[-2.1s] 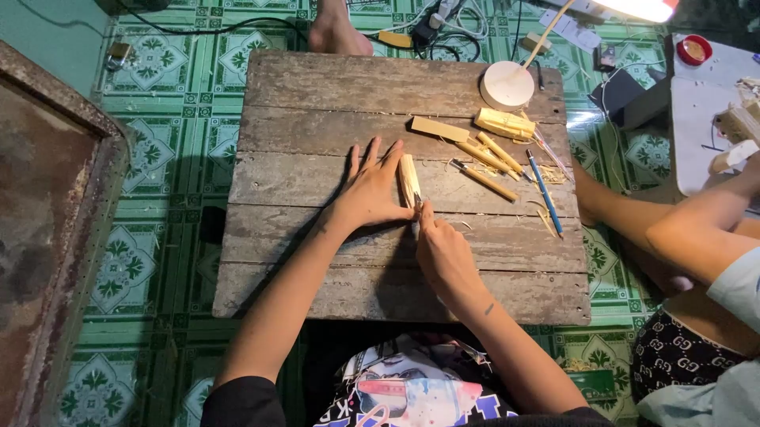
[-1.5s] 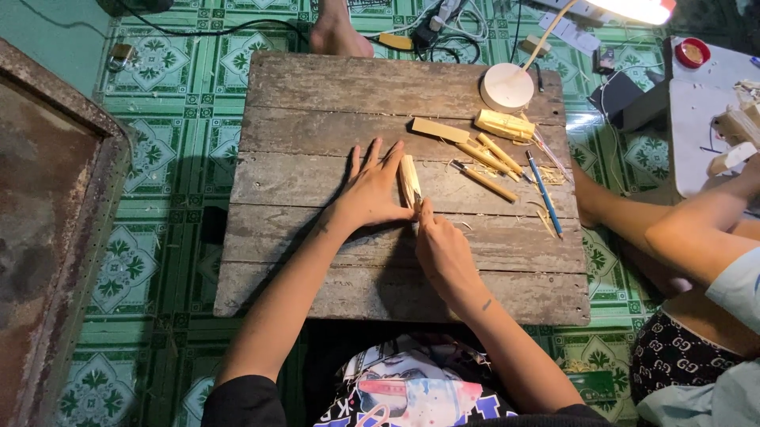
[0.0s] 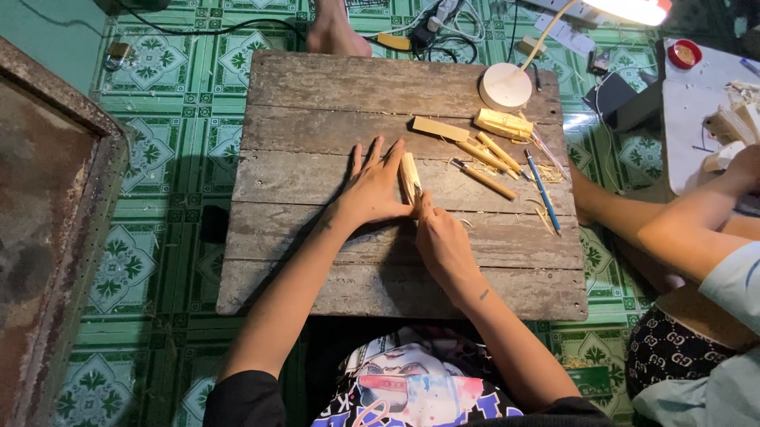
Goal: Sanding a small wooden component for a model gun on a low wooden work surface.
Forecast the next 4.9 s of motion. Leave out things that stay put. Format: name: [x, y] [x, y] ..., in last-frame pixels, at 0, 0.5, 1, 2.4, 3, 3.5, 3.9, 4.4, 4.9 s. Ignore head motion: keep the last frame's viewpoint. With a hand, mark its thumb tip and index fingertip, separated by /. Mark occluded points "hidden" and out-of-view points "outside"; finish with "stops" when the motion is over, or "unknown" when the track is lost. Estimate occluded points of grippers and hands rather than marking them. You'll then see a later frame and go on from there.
wood-handled carving chisel: [419, 200] [419, 196] [418, 192] [414, 179] [415, 178] [415, 176] [414, 175] [436, 172] [436, 194]
left hand: [409, 209]/[401, 143] [409, 210]/[401, 144] [407, 214]/[399, 149] [383, 202]/[401, 149] [386, 197]/[401, 151] [388, 201]/[401, 157] [389, 206]/[401, 155] [422, 219]/[403, 159] [424, 217]/[407, 158]
right hand: [424, 221]/[426, 191] [420, 219]/[425, 190] [415, 213]/[425, 186] [418, 202]/[423, 174] [416, 199]/[421, 174] [418, 197]/[422, 171] [413, 196]/[418, 166] [439, 186]/[439, 168] [436, 209]/[437, 186]

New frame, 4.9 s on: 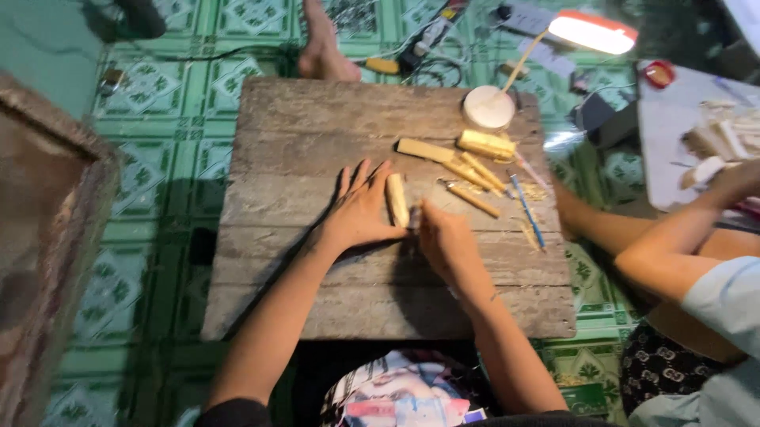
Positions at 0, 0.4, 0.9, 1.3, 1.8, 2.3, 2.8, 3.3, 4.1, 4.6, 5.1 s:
wood-handled carving chisel: [418, 209] [412, 212] [413, 211] [416, 213] [415, 221] [413, 226] [410, 225] [409, 222] [406, 213] [403, 206] [400, 192]
left hand: [407, 233]/[389, 174] [411, 233]/[392, 173] [407, 230]/[390, 169] [405, 231]/[394, 173] [407, 230]/[391, 176] [409, 227]/[390, 174] [406, 227]/[389, 176] [407, 227]/[388, 175] [399, 229]/[389, 177] [393, 227]/[388, 176] [385, 229]/[388, 176]
right hand: [419, 224]/[419, 202] [414, 224]/[412, 205] [417, 225]/[416, 204] [419, 229]/[419, 201] [422, 244]/[420, 218] [419, 251]/[418, 221] [422, 262]/[418, 222] [426, 257]/[418, 220] [416, 244]/[413, 207] [409, 236]/[411, 201] [405, 223]/[407, 187]

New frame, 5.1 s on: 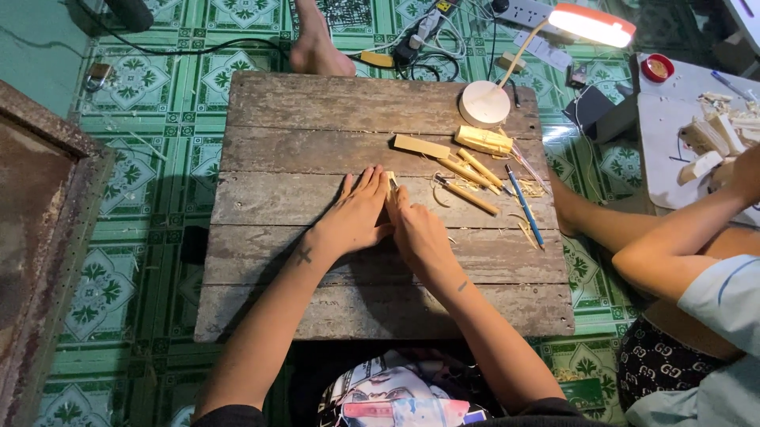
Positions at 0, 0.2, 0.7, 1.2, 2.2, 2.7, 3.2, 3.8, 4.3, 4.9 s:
wood-handled carving chisel: [395, 191] [394, 189] [394, 184] [405, 221] [399, 209] [394, 185] [401, 212] [397, 203] [395, 197] [394, 188]
left hand: [380, 228]/[383, 175] [371, 229]/[382, 175] [369, 227]/[382, 173] [401, 228]/[381, 173] [389, 225]/[380, 173] [379, 223]/[381, 171] [390, 224]/[381, 174] [387, 223]/[381, 172] [382, 222]/[380, 173] [377, 220]/[379, 173]
right hand: [401, 222]/[403, 186] [399, 216]/[401, 182] [397, 209]/[397, 180] [413, 244]/[413, 218] [406, 237]/[405, 205] [398, 212]/[400, 179] [411, 239]/[407, 209] [399, 229]/[402, 199] [396, 222]/[403, 195] [399, 211]/[400, 183]

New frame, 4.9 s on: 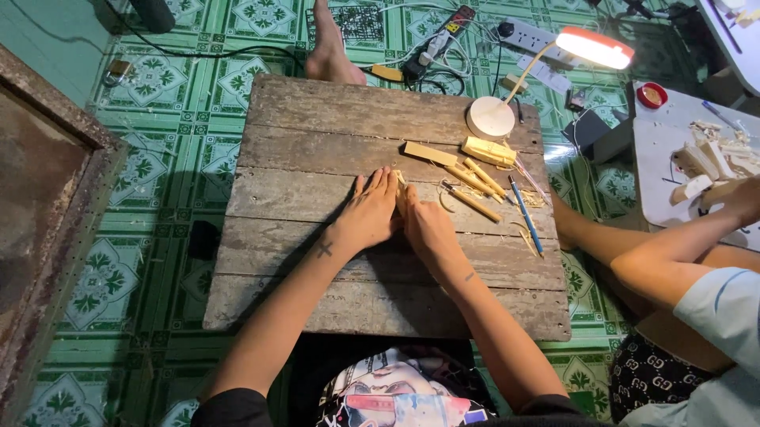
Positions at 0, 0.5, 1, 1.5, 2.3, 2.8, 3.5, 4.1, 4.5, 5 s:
small grooved pale wooden block: [400, 190] [404, 196] [402, 194] [354, 147] [376, 150] [399, 147] [392, 154] stops
wood-handled carving chisel: [405, 190] [415, 189] [416, 191] [456, 161] [445, 169] [432, 171] [429, 173] [419, 177] [409, 174] [401, 174]
left hand: [387, 220]/[391, 174] [394, 220]/[392, 173] [406, 224]/[394, 169] [363, 179]/[337, 117] [382, 176]/[362, 117] [379, 115]/[401, 129] [389, 139]/[384, 130] [378, 131]/[397, 133] [376, 134]/[395, 132] [375, 135]/[392, 128]
right hand: [409, 213]/[411, 185] [419, 208]/[417, 182] [423, 207]/[421, 194] [460, 178]/[459, 161] [450, 181]/[444, 167] [434, 184]/[429, 162] [434, 191]/[430, 171] [421, 191]/[418, 171] [417, 193]/[410, 171] [408, 206]/[402, 168]

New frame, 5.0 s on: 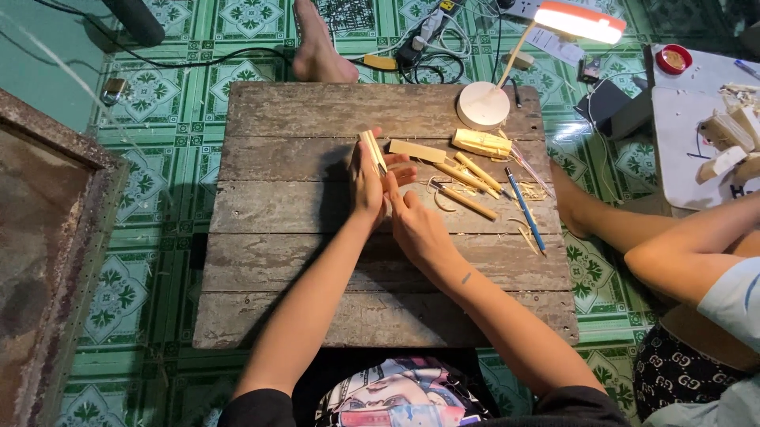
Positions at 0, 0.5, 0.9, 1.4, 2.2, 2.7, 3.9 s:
small grooved pale wooden block: [374, 157] [377, 156] [380, 157] [388, 156] [386, 155] [381, 153] [394, 155]
wood-handled carving chisel: [387, 179] [388, 175] [389, 171] [394, 164] [393, 166] [389, 171] [402, 148]
left hand: [357, 140]/[377, 129] [361, 145]/[382, 135] [366, 147]/[389, 138] [379, 147]/[407, 142] [378, 146]/[401, 138] [371, 140]/[395, 132] [400, 161]/[397, 149]
right hand: [399, 211]/[387, 172] [398, 210]/[389, 169] [400, 210]/[392, 168] [406, 205]/[399, 163] [397, 206]/[397, 160] [397, 209]/[392, 168] [408, 194]/[409, 147]

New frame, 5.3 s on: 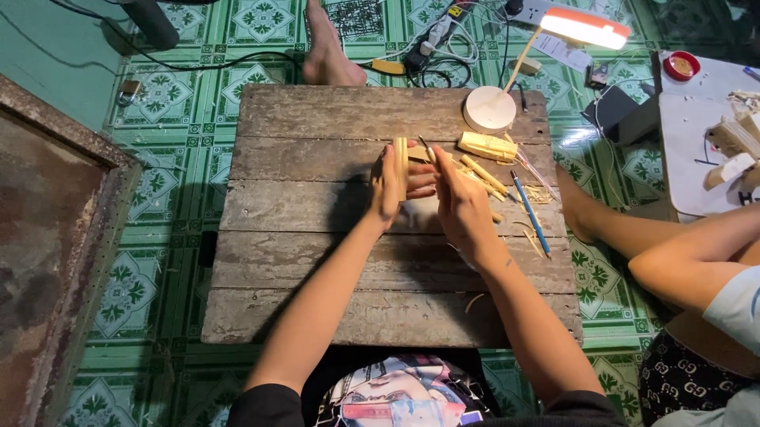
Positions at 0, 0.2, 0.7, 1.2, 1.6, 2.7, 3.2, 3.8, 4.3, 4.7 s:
small grooved pale wooden block: [400, 164] [402, 164] [419, 170] [412, 172] [404, 164] [389, 156] [391, 157] [389, 157] [398, 153] [402, 150]
wood-handled carving chisel: [430, 153] [445, 160] [457, 170] [480, 160] [451, 170] [407, 176] [407, 178] [404, 176] [417, 173] [421, 170]
left hand: [385, 143]/[413, 141] [391, 144]/[412, 139] [417, 161]/[434, 151] [405, 151]/[426, 147] [392, 143]/[412, 135] [370, 138]/[388, 124] [373, 140]/[390, 124] [371, 143]/[391, 130] [404, 164]/[391, 128] [413, 170]/[405, 135]
right hand: [440, 176]/[432, 143] [446, 172]/[445, 156] [422, 173]/[425, 172] [459, 164]/[465, 136] [442, 176]/[439, 159] [408, 190]/[404, 172] [410, 191]/[406, 173] [408, 192]/[406, 172] [418, 182]/[413, 169] [422, 180]/[415, 162]

